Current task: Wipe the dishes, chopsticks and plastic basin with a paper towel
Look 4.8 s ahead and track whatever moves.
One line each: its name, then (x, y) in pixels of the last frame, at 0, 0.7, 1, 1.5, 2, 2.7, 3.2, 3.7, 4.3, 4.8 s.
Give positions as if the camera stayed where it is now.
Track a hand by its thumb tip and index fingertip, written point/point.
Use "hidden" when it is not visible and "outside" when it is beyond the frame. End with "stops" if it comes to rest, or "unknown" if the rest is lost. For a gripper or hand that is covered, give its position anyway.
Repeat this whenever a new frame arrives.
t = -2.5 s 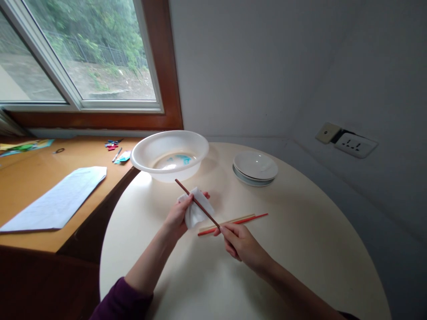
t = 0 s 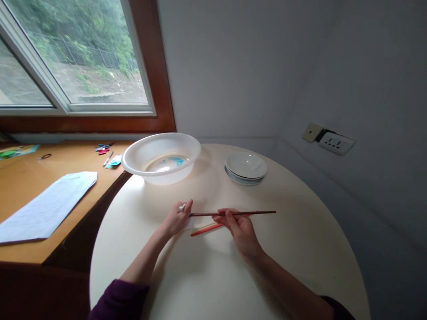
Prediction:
white paper towel: (186, 218) (178, 217) (178, 216) (178, 217) (179, 217) (176, 212) (181, 203) stops
dark brown chopstick: (233, 213) (276, 204) (269, 205) (260, 192) (249, 194) (242, 197) stops
red-orange chopstick: (220, 226) (220, 226) (220, 226) (220, 226) (220, 226) (220, 226) (220, 226) (223, 228) (225, 244) (226, 221)
left hand: (195, 202)/(183, 215) (182, 195)/(177, 209) (181, 195)/(177, 209) (182, 194)/(176, 208) (182, 194)/(178, 208) (175, 192)/(176, 204) (180, 201)/(181, 193) (180, 202)/(181, 195) (175, 196)/(182, 192) (174, 195)/(182, 191)
right hand: (228, 208)/(221, 211) (273, 187)/(275, 199) (266, 187)/(263, 188) (266, 186)/(262, 191) (248, 194)/(248, 194) (243, 201)/(242, 203) (229, 225)/(230, 225) (223, 235)/(224, 233) (224, 243)/(226, 248) (229, 224)/(221, 224)

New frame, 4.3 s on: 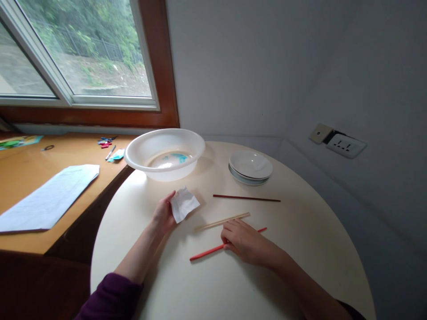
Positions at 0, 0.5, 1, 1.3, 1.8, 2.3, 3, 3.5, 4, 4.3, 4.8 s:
white paper towel: (184, 204) (185, 202) (187, 204) (197, 211) (201, 216) (191, 226) (162, 207) (176, 202) (185, 198) (195, 206) (197, 210)
red-orange chopstick: (229, 244) (234, 223) (241, 233) (224, 224) (205, 222) (193, 221) (190, 226) (213, 229) (244, 212) (237, 253) (220, 238)
left hand: (178, 193)/(185, 189) (177, 192)/(185, 188) (179, 192)/(189, 190) (191, 198)/(199, 199) (205, 211)/(212, 212) (189, 194)/(184, 210) (157, 183)/(151, 196) (175, 185)/(178, 192) (179, 191)/(183, 184) (191, 197)/(196, 193) (197, 199)/(202, 199)
right hand: (227, 243)/(228, 248) (235, 225)/(225, 225) (241, 223)/(234, 228) (225, 228)/(219, 232) (209, 234)/(200, 231) (202, 241)/(201, 234) (208, 243)/(207, 250) (217, 236)/(211, 232) (252, 211)/(245, 213) (232, 213)/(232, 232) (209, 222)/(213, 240)

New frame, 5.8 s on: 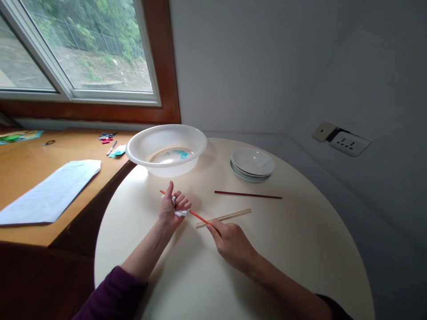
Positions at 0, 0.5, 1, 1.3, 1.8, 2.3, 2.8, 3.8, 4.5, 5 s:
white paper towel: (179, 208) (168, 204) (166, 200) (165, 206) (153, 202) (162, 206) (169, 204) (172, 205) (177, 205) (178, 205)
red-orange chopstick: (198, 216) (199, 220) (203, 219) (209, 214) (220, 194) (241, 198) (244, 197) stops
left hand: (172, 182)/(171, 202) (162, 179)/(159, 196) (167, 178)/(160, 192) (168, 180)/(157, 197) (152, 182)/(146, 196) (161, 184)/(154, 197) (166, 184)/(166, 191) (175, 191)/(180, 190) (178, 200)/(185, 191) (176, 194)/(185, 191)
right hand: (209, 226)/(209, 233) (213, 230)/(217, 239) (215, 224)/(216, 229) (222, 216)/(223, 222) (242, 204)/(242, 211) (259, 200)/(259, 202) (260, 197)/(259, 198) (234, 213)/(234, 214) (234, 218)/(235, 220) (233, 221)/(233, 223)

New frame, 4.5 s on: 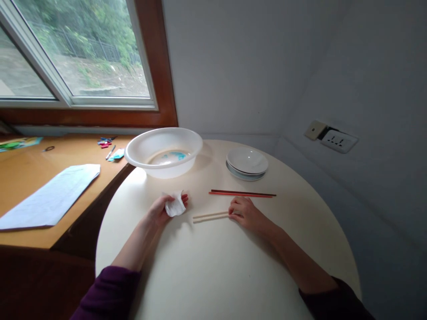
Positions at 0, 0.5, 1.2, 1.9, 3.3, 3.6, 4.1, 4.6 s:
white paper towel: (175, 205) (176, 205) (175, 204) (174, 203) (181, 204) (183, 204) (178, 199) (184, 215)
pale wooden chopstick: (221, 217) (221, 222) (219, 225) (217, 228) (226, 227) (194, 222) (190, 208) (182, 210)
left hand: (175, 200)/(182, 192) (173, 195)/(183, 192) (172, 194)/(181, 190) (170, 194)/(177, 188) (175, 194)/(185, 190) (182, 195)/(190, 193) (170, 190)/(178, 185) (172, 189)/(172, 207)
right hand: (230, 216)/(231, 217) (229, 219)/(229, 220) (227, 220)/(227, 224) (225, 222)/(223, 226) (215, 213)/(208, 212) (185, 209)/(181, 207) (202, 217)/(194, 214) (199, 218)/(202, 226)

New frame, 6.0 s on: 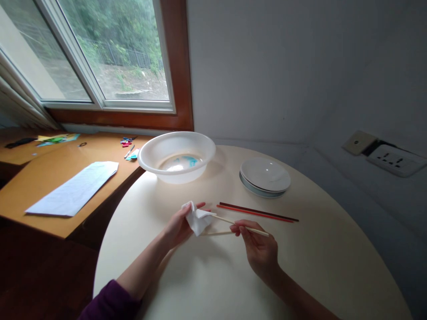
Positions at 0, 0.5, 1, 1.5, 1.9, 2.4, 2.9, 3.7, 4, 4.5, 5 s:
white paper towel: (198, 219) (199, 213) (219, 234) (190, 210) (200, 218) (176, 220) (177, 210) (176, 215) stops
pale wooden chopstick: (238, 225) (262, 223) (219, 271) (203, 227) (204, 222) (197, 233) (204, 233) (219, 221) (218, 216) (220, 213) (220, 212)
left hand: (194, 203)/(204, 204) (192, 202)/(197, 200) (219, 231)/(221, 245) (187, 197)/(186, 198) (185, 199)/(199, 204) (169, 195)/(170, 209) (171, 194)/(177, 194) (186, 199)/(183, 207) stops
right hand: (241, 227)/(235, 224) (263, 220)/(258, 224) (211, 242)/(219, 257) (212, 238)/(216, 250) (217, 235)/(218, 244) (214, 245)/(215, 256) (218, 244)/(219, 255) (243, 226)/(236, 228) (239, 220)/(232, 216) (237, 220)/(233, 217) (239, 218)/(236, 217)

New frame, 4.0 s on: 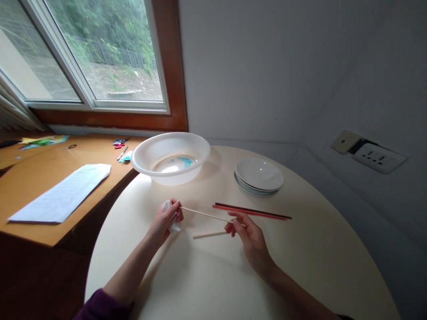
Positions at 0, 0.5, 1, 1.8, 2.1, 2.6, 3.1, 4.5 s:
white paper towel: (172, 218) (172, 219) (172, 219) (175, 222) (175, 222) (175, 223) (174, 219) (186, 215)
pale wooden chopstick: (213, 217) (215, 214) (215, 212) (225, 216) (239, 213) (241, 214) stops
pale wooden chopstick: (223, 233) (223, 233) (223, 233) (223, 233) (223, 233) (223, 233) (223, 233) (216, 222)
left hand: (182, 203)/(178, 208) (181, 204)/(180, 206) (182, 204)/(179, 206) (188, 206)/(180, 213) (187, 205)/(179, 212) (186, 205)/(179, 210) (174, 202)/(179, 202) (176, 204)/(183, 200)
right hand: (234, 220)/(227, 216) (232, 219)/(228, 217) (234, 218)/(231, 217) (242, 215)/(240, 218) (251, 216)/(250, 218) (257, 216)/(255, 218) (238, 236)/(235, 228) (232, 231)/(224, 229)

